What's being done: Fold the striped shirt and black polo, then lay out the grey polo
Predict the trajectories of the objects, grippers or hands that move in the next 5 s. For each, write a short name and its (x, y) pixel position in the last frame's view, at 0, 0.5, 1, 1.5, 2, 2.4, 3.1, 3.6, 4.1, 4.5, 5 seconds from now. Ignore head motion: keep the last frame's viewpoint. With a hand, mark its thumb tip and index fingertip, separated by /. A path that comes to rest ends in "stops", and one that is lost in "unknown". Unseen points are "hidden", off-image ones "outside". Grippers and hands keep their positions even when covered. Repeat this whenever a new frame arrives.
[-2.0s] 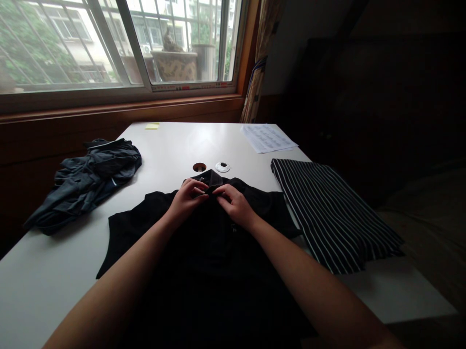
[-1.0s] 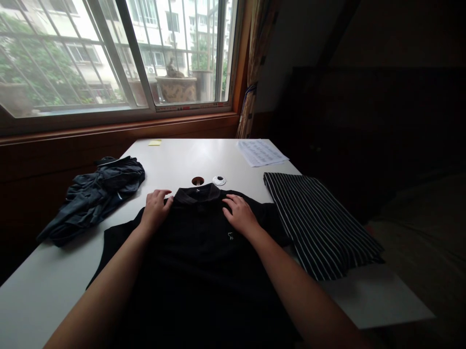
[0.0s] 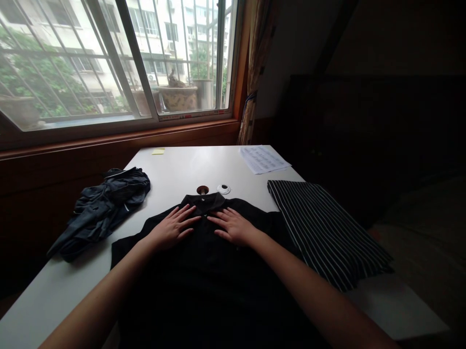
black polo shirt: (211, 291) (213, 288) (211, 288) (211, 288) (210, 289) (211, 287) (209, 285) (209, 286) (212, 289) (213, 283) (213, 254)
left hand: (192, 231)/(201, 217) (190, 222)/(198, 211) (166, 265)/(172, 241) (197, 266)/(201, 239) (190, 243)/(190, 222) (192, 246)/(207, 232) (200, 233)/(210, 220) (187, 237)/(190, 219) (155, 224)/(153, 214) (153, 213)/(152, 213) (161, 180)/(158, 180)
right hand: (216, 233)/(208, 218) (219, 220)/(215, 210) (226, 238)/(223, 218) (235, 264)/(228, 238) (244, 270)/(236, 246) (243, 263)/(234, 244) (244, 263)/(235, 244) (247, 258)/(240, 240) (258, 214)/(261, 209) (261, 200)/(262, 199) (260, 174)/(261, 173)

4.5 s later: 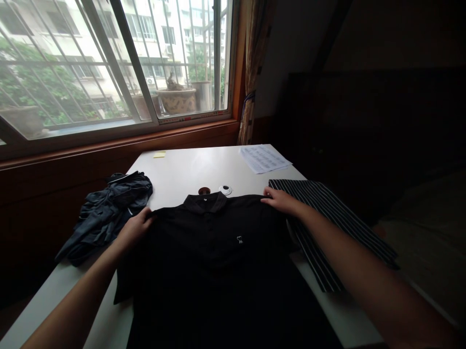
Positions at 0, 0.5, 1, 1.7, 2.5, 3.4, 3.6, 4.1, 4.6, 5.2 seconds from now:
black polo shirt: (217, 283) (217, 255) (218, 246) (216, 245) (216, 261) (219, 277) (220, 279) (219, 270) (220, 263) (220, 257)
left hand: (156, 216)/(155, 216) (163, 183)/(160, 183) (183, 187)/(185, 183) (196, 190)/(190, 181) (188, 228)/(189, 214) outside/(211, 326) (207, 308)/(216, 276) (171, 280)/(172, 253) (171, 280)/(173, 253) unknown
right hand: (263, 200)/(264, 199) (261, 173)/(262, 173) (250, 175)/(249, 173) (228, 186)/(230, 178) (241, 211)/(238, 200) outside/(240, 309) outside/(222, 305) (272, 296)/(260, 266) (275, 202)/(275, 197) (259, 196)/(262, 192)

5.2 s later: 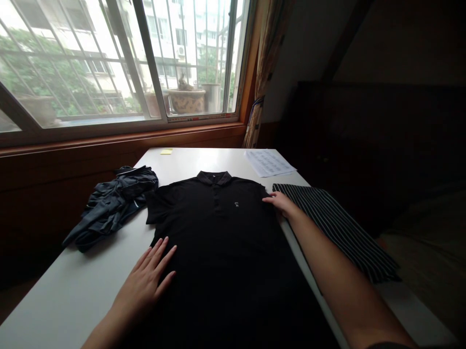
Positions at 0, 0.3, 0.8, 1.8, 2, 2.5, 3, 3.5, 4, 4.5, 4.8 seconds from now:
right hand: (263, 199)/(266, 195) (261, 195)/(262, 193) (270, 197)/(268, 194) (279, 189)/(279, 180) (279, 193)/(281, 185) (281, 199)/(289, 187) (256, 207)/(249, 193) (248, 217)/(239, 206) (240, 227)/(234, 214) (257, 225)/(252, 211) (258, 234)/(256, 216)

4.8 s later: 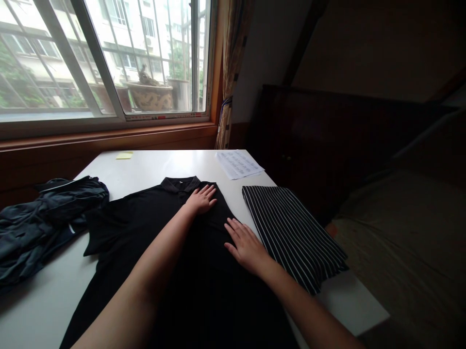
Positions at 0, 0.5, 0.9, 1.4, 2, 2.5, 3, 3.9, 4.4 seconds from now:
black polo shirt: (183, 269) (184, 270) (186, 271) (186, 274) (181, 274) (181, 272) (179, 272) (179, 275) (175, 278)
left hand: (216, 201)/(217, 190) (217, 198)/(214, 187) (208, 220)/(208, 205) (152, 249)/(156, 228) (131, 242)/(137, 228) (100, 230)/(98, 219) (115, 210)/(112, 192) (124, 265)/(133, 241) (127, 268)/(135, 242)

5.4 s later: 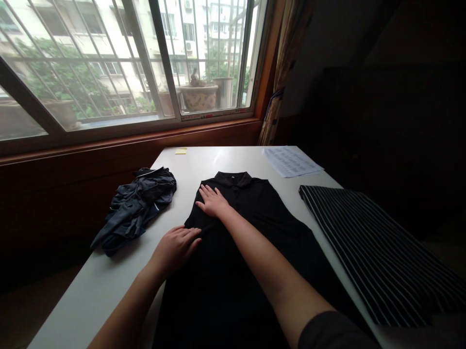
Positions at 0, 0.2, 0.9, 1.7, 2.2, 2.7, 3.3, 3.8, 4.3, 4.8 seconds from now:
black polo shirt: (233, 262) (234, 262) (237, 264) (238, 266) (238, 268) (238, 266) (242, 268) (242, 265) (242, 265) (243, 275)
left hand: (199, 241)/(203, 233) (189, 236)/(193, 233) (182, 235)/(189, 221) (177, 234)/(182, 232) (190, 240)/(197, 227) (189, 237)/(195, 223) (190, 237)/(194, 222) (195, 221)/(195, 209) (195, 223)/(189, 209) (184, 237)/(179, 220)
right hand: (196, 202)/(199, 190) (196, 202)/(199, 190) (202, 219)/(202, 205) (204, 237)/(203, 233) (212, 247)/(205, 231) (264, 271)/(252, 249) (288, 237)/(283, 219) (295, 247)/(290, 229) (328, 284)/(327, 256) (337, 281)/(321, 265)

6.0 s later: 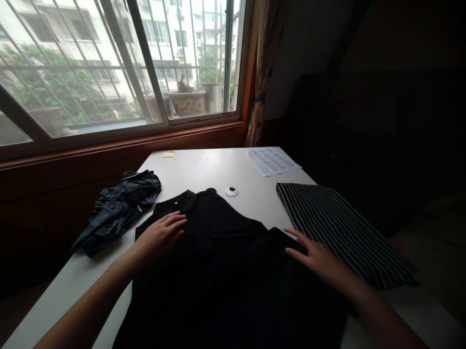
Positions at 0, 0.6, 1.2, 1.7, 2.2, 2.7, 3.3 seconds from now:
black polo shirt: (226, 281) (231, 277) (236, 271) (231, 267) (223, 270) (220, 269) (220, 265)
left hand: (183, 232)/(189, 222) (200, 202)/(202, 193) (181, 201)/(179, 193) (162, 217)/(156, 210) (158, 221)/(159, 209) (176, 203)/(176, 199) (173, 197)/(172, 197)
right hand: (289, 248)/(283, 231) (314, 275)/(307, 264) (320, 220)/(320, 224) (292, 194)/(291, 193) (297, 210)/(298, 204) (295, 220)/(298, 201) (301, 203)/(297, 190)

